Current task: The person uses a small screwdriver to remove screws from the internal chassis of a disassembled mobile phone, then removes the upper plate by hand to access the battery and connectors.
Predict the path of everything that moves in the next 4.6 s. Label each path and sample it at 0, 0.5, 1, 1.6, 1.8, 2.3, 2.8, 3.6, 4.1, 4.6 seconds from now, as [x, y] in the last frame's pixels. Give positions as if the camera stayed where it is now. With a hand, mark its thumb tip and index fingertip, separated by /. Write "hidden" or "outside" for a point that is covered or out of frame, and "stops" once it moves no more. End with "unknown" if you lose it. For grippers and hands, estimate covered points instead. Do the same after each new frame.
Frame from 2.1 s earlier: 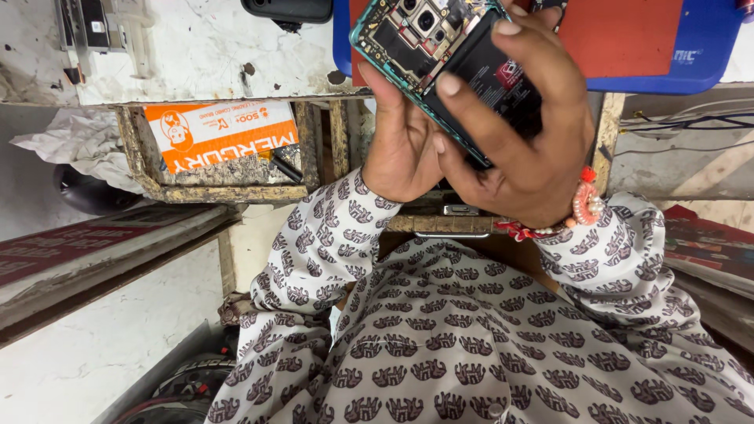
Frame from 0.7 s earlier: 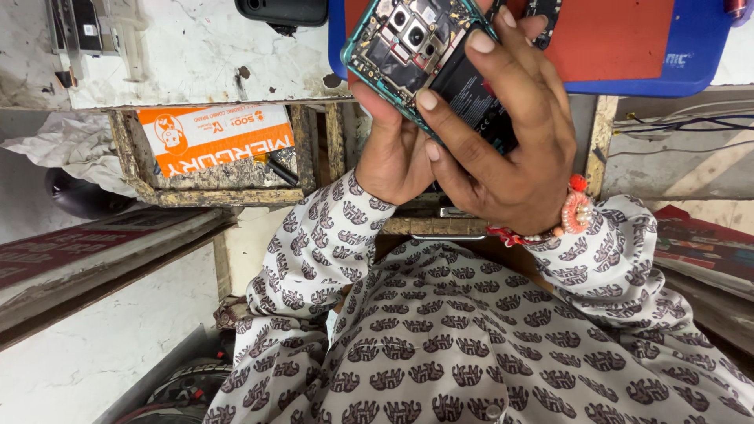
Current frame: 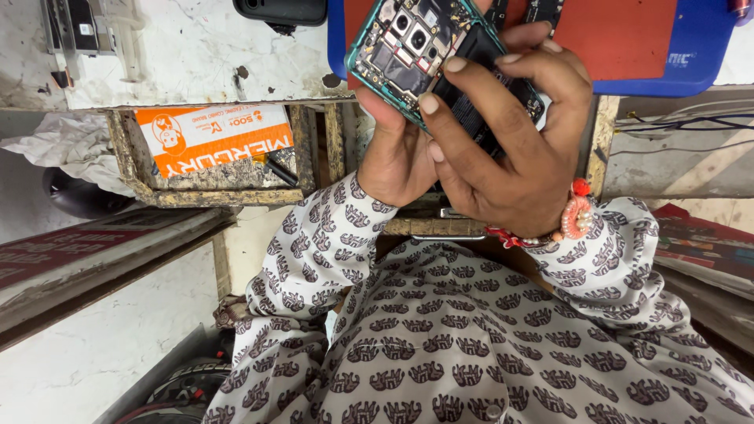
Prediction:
opened teal smartphone: [448, 71] [446, 73] [448, 76] [450, 80] [445, 80] [429, 66] [425, 69] [434, 75] stops
left hand: [356, 99]/[453, 40] [360, 90]/[445, 46] [356, 91]/[449, 50] [360, 102]/[455, 46] [361, 104]/[454, 44] [329, 69]/[469, 30] [317, 71]/[478, 9] [322, 73]/[487, 24] [325, 75]/[496, 35] [320, 72]/[493, 23]
right hand: [431, 140]/[430, 100] [428, 138]/[426, 92] [420, 148]/[441, 86] [425, 141]/[449, 78] [428, 127]/[436, 89] [620, 105]/[721, 16] [563, 92]/[591, 50] [531, 108]/[560, 44] [533, 113]/[563, 63] [590, 122]/[578, 65]

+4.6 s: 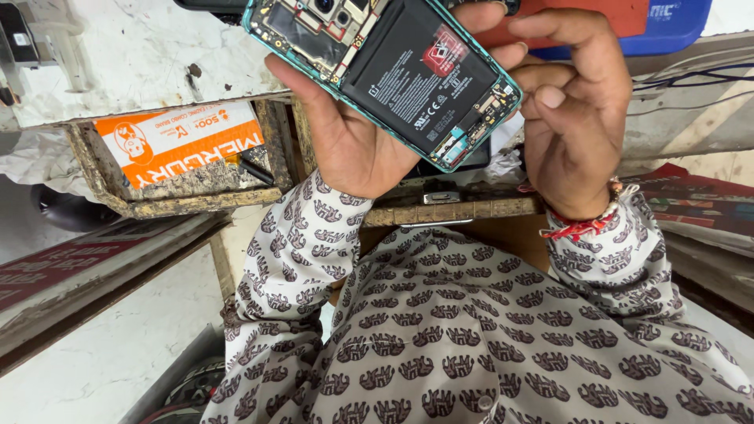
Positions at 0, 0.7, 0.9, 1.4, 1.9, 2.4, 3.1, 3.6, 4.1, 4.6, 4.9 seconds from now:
opened teal smartphone: [384, 64] [381, 66] [381, 66] [383, 66] [387, 71] [382, 73] [387, 67] [386, 61] [397, 61] [474, 23] [486, 24]
left hand: [263, 68]/outside [261, 71]/outside [261, 73]/outside [261, 76]/outside [274, 86]/[433, 14] [266, 85]/[443, 19] [278, 90]/[433, 44] [311, 120]/[438, 19] [333, 136]/[449, 32] [429, 85]/[393, 7] [437, 85]/[406, 9]
right hand: [555, 92]/[539, 30] [510, 105]/[542, 35] [509, 101]/[538, 31] [508, 99]/[540, 30] [495, 97]/[534, 26] [517, 98]/[531, 27] [421, 158]/[426, 119] [425, 147]/[427, 121] [433, 146]/[434, 123] [531, 94]/[560, 19] [527, 74]/[572, 0]

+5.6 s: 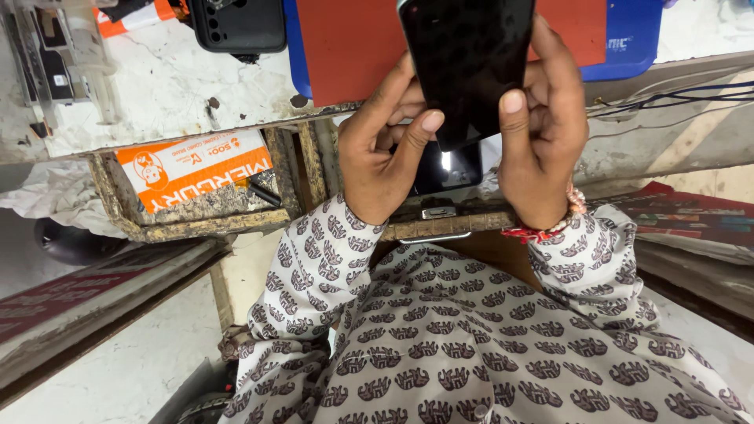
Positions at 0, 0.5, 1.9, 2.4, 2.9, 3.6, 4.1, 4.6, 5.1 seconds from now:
opened teal smartphone: [469, 49] [391, 69] [375, 65] [379, 84] [337, 73] [346, 79] [371, 76] [450, 123] [454, 126]
white charging cable: hidden hidden hidden hidden hidden hidden [560, 249] [521, 165] [517, 154]
left hand: [436, 118]/[409, 60] [460, 149]/[377, 24] [439, 133]/[343, 39] [438, 130]/[342, 26] [398, 126]/[321, 40] [403, 132]/[319, 34] [413, 133]/[383, 54] [441, 178]/[490, 81] [425, 165]/[495, 98]
right hand: [512, 90]/[546, 28] [454, 124]/[486, 90] outside outside [540, 193]/[543, 156] [549, 176]/[546, 163] [626, 187]/[616, 159] [528, 151]/[534, 110] [547, 180]/[590, 86]

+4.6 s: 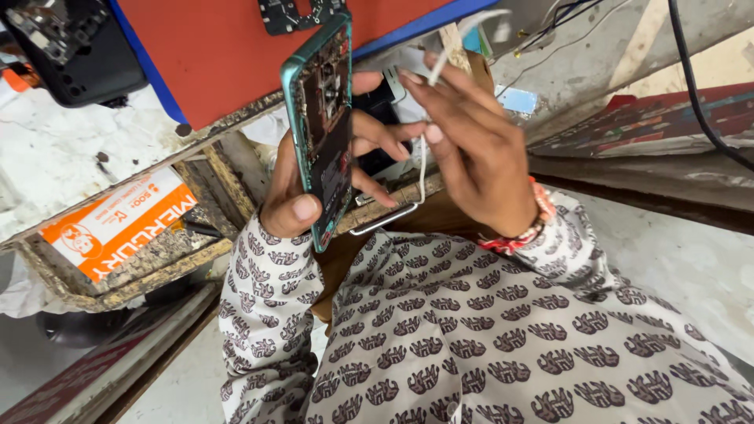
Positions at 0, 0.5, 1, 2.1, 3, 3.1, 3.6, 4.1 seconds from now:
opened teal smartphone: [320, 130] [325, 132] [240, 123] [284, 131] [292, 132] [292, 131] [294, 135] [304, 127]
white charging cable: [424, 141] [396, 139] [438, 114] [485, 89] [477, 67] [476, 70] [476, 65] [460, 71]
left hand: [312, 195]/[361, 68] [291, 188]/[370, 84] [206, 179]/[316, 61] [253, 167]/[343, 64] [261, 163]/[347, 61] [261, 163]/[345, 61] [261, 165]/[345, 63] [274, 172]/[351, 64]
right hand: [427, 125]/[414, 83] [431, 157]/[441, 47] [604, 70]/[599, 70] outside outside outside outside unknown

